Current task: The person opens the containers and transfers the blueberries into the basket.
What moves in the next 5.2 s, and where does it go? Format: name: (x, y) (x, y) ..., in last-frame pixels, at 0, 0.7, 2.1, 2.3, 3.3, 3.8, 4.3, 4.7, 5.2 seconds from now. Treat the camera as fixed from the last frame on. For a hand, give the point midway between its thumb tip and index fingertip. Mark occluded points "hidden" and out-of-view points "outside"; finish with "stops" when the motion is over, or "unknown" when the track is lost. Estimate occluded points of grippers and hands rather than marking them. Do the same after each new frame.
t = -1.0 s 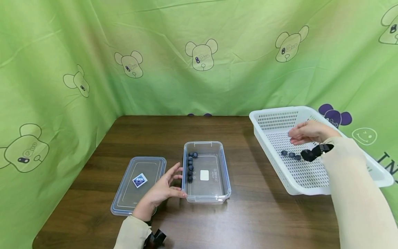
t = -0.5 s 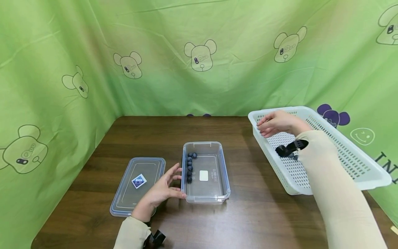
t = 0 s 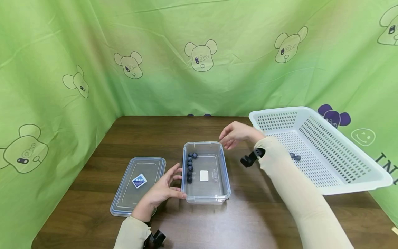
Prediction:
blueberry: (195, 156) (195, 156) (194, 157) (195, 156) (223, 137) (250, 127) (274, 132) (283, 147) (286, 160)
right hand: (231, 142) (208, 156) (205, 161) (206, 157) (234, 138) (259, 128) (283, 134) (293, 149) (295, 160)

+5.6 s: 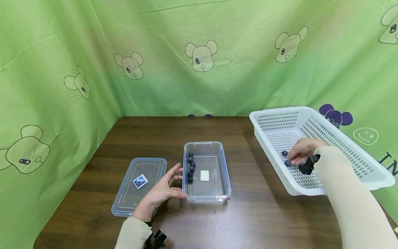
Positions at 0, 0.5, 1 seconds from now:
right hand: (298, 160) (299, 145) (290, 133)

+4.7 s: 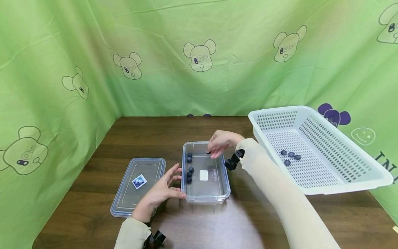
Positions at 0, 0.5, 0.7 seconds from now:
blueberry: (208, 152) (228, 144) (238, 140)
right hand: (218, 152) (238, 144) (247, 140)

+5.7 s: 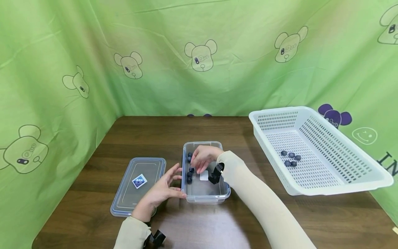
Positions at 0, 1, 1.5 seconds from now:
blueberry: (192, 170) (191, 166) (203, 156)
right hand: (202, 167) (201, 166) (212, 156)

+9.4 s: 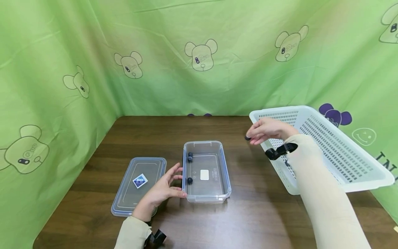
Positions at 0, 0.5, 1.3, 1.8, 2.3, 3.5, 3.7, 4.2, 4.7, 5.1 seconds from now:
blueberry: (248, 138) (283, 131) (301, 154) (301, 162) stops
right hand: (258, 137) (295, 130) (313, 153) (312, 161) (312, 160) (275, 138) (262, 139) (234, 148) (209, 167) (200, 179)

